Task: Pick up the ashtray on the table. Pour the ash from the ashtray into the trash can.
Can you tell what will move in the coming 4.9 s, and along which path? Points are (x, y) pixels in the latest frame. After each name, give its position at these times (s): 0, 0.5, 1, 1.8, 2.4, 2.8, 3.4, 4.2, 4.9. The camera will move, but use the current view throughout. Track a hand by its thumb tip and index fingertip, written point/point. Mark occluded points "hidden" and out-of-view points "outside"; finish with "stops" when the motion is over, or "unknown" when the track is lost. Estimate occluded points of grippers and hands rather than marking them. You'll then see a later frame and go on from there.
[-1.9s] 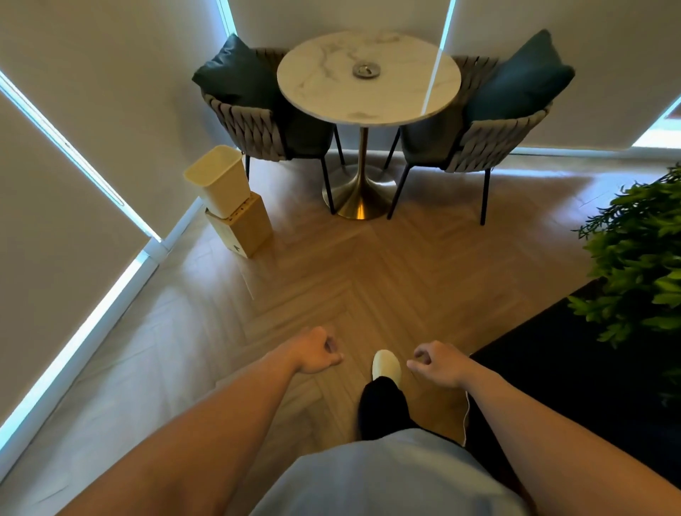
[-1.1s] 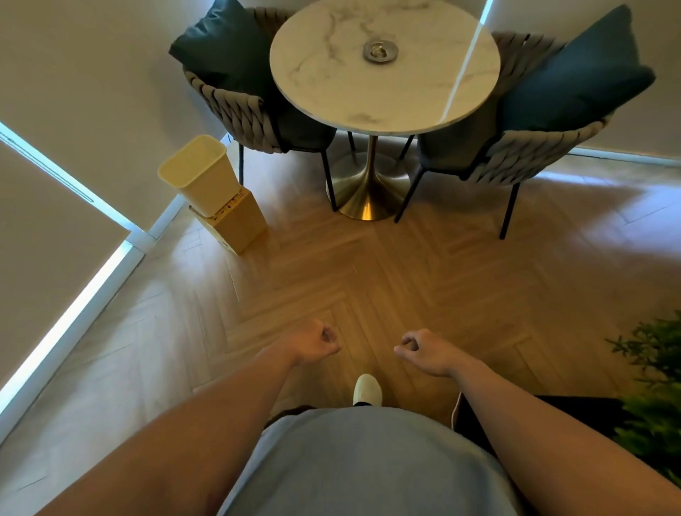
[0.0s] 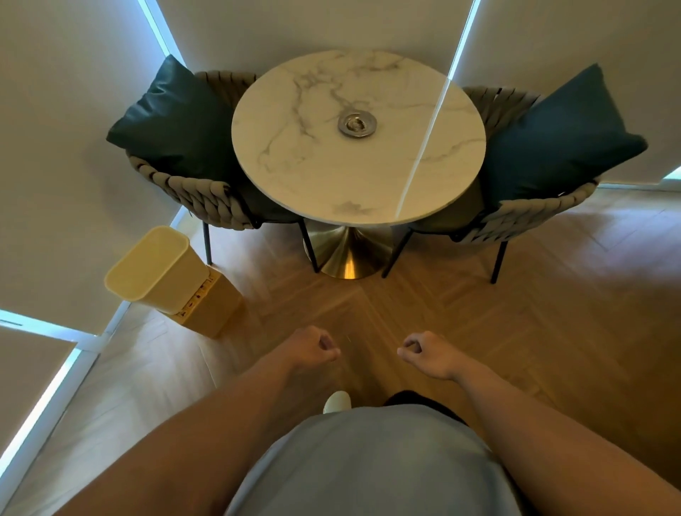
round metal ashtray: (358, 124) (358, 124) (358, 124) (358, 124) (358, 124) (358, 124) (357, 123) (358, 119) (361, 109)
left hand: (338, 351)/(335, 348) (340, 299)/(336, 300) (364, 235)/(359, 238) (347, 175)/(342, 180) (338, 151)/(333, 155) (346, 135)/(337, 134) (346, 137)/(337, 113) (352, 131)/(348, 104) (357, 121)/(354, 88)
right hand: (396, 349)/(401, 344) (391, 291)/(396, 288) (405, 229)/(407, 231) (384, 171)/(390, 179) (372, 144)/(378, 152) (377, 129)/(382, 130) (367, 129)/(372, 116) (367, 133)/(372, 110) (366, 131)/(374, 99)

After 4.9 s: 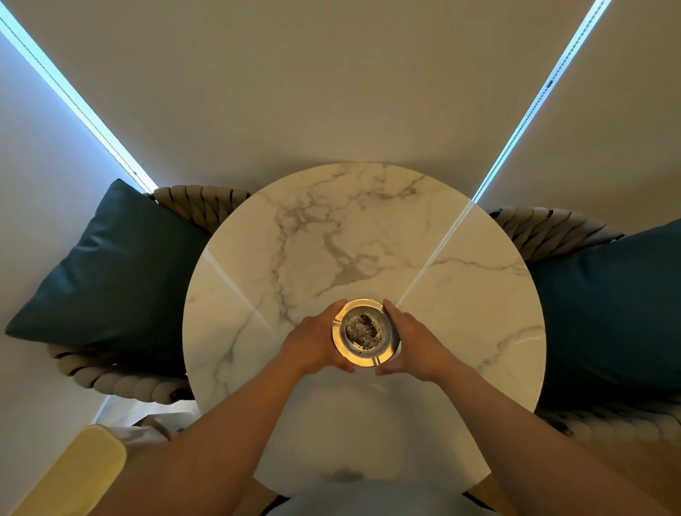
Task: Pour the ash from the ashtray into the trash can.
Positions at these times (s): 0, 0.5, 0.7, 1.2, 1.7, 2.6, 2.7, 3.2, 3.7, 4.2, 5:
round metal ashtray: (365, 333) (349, 341) (338, 345) (326, 366) (355, 445) outside outside outside outside outside outside
left hand: (358, 375)/(354, 302) (336, 390)/(340, 313) (319, 395)/(330, 318) (304, 420)/(319, 341) outside/(342, 416) outside outside outside outside outside outside
right hand: (371, 375)/(384, 298) (353, 387)/(374, 306) (338, 392)/(366, 313) (326, 415)/(358, 329) (364, 505)/(381, 392) outside outside outside outside outside outside

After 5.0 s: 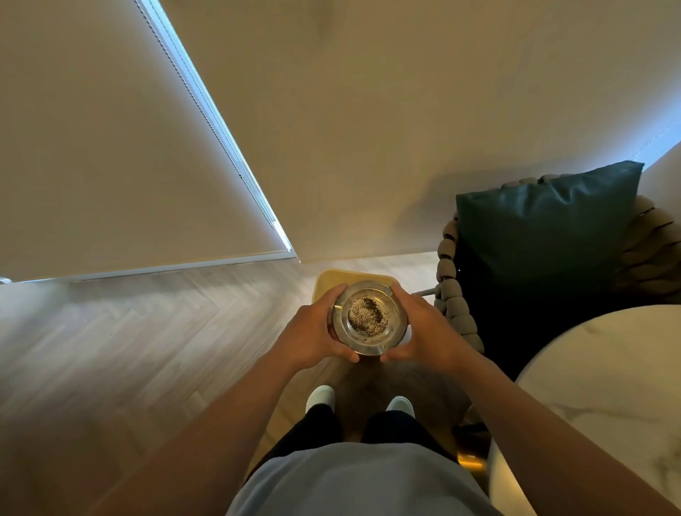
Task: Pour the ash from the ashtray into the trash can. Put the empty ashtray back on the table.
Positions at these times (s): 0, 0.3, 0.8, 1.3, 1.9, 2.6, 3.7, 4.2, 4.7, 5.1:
round metal ashtray: (368, 317) (358, 296) (351, 294) (357, 295) (362, 294) (368, 293) (359, 288) (357, 295) (366, 285) (366, 286)
left hand: (362, 360)/(350, 285) (347, 333)/(346, 269) (339, 319)/(344, 271) (344, 310)/(355, 272) (337, 308)/(343, 270) (341, 319)/(340, 263) (337, 320)/(340, 265) (336, 321)/(340, 265) (338, 320)/(340, 264) (348, 309)/(344, 265)
right hand: (372, 357)/(383, 285) (359, 330)/(375, 271) (356, 296)/(366, 278) (377, 289)/(376, 287) (380, 297)/(381, 295) (385, 299)/(385, 296) (373, 300)/(373, 300) (370, 307)/(371, 304) (379, 295)/(379, 297) (383, 293)/(381, 290)

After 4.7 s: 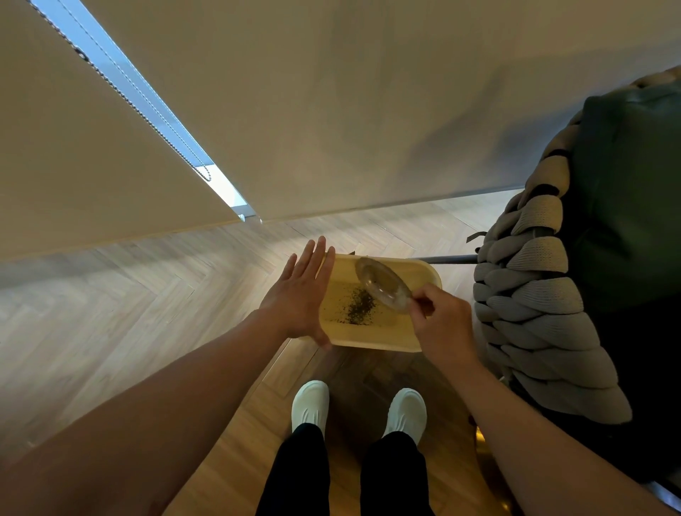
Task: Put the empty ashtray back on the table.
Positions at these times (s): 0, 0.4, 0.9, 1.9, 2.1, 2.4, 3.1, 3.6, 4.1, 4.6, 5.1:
round metal ashtray: (384, 284) (382, 284) (374, 296) (370, 317) (364, 318) (355, 342) outside outside outside outside hidden
left hand: (336, 347)/(332, 245) (353, 327)/(339, 247) (367, 329)/(352, 261) (365, 361)/(335, 280) (364, 377)/(329, 281) (348, 425)/(311, 276) outside/(269, 419) outside/(293, 488) outside unknown
right hand: (408, 301)/(410, 307) (413, 295)/(413, 293) (408, 299)/(405, 291) (369, 365)/(400, 272) (358, 376)/(397, 273) (341, 426)/(384, 296) outside/(357, 435) outside outside outside unknown

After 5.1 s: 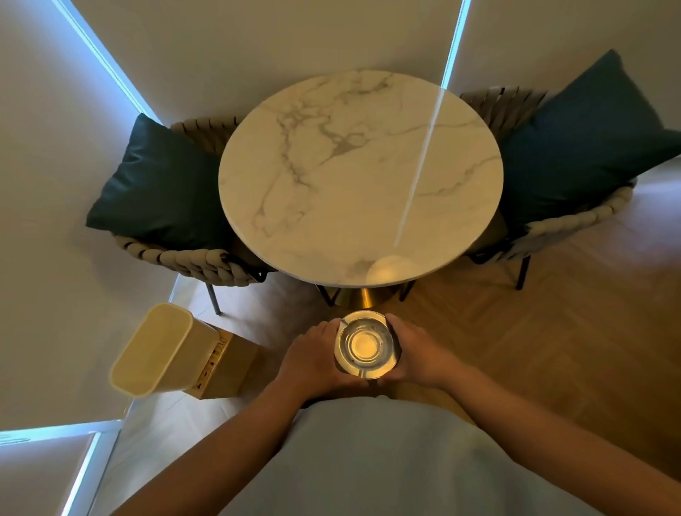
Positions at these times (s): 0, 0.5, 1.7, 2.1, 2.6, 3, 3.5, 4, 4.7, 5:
round metal ashtray: (366, 345) (364, 311) (364, 202) (365, 182) (355, 170) stops
left hand: (373, 378)/(352, 319) (366, 344)/(352, 291) (366, 225)/(350, 183) (368, 205)/(352, 166) (353, 188)/(343, 161) (352, 188)/(341, 161) (351, 186)/(338, 153) stops
right hand: (374, 385)/(375, 318) (369, 349)/(374, 289) (369, 232)/(376, 191) (372, 209)/(380, 170) (361, 192)/(373, 163) (360, 189)/(373, 158) (360, 183)/(373, 152) (367, 181)/(373, 151) (363, 182)/(369, 154) (363, 181)/(373, 157)

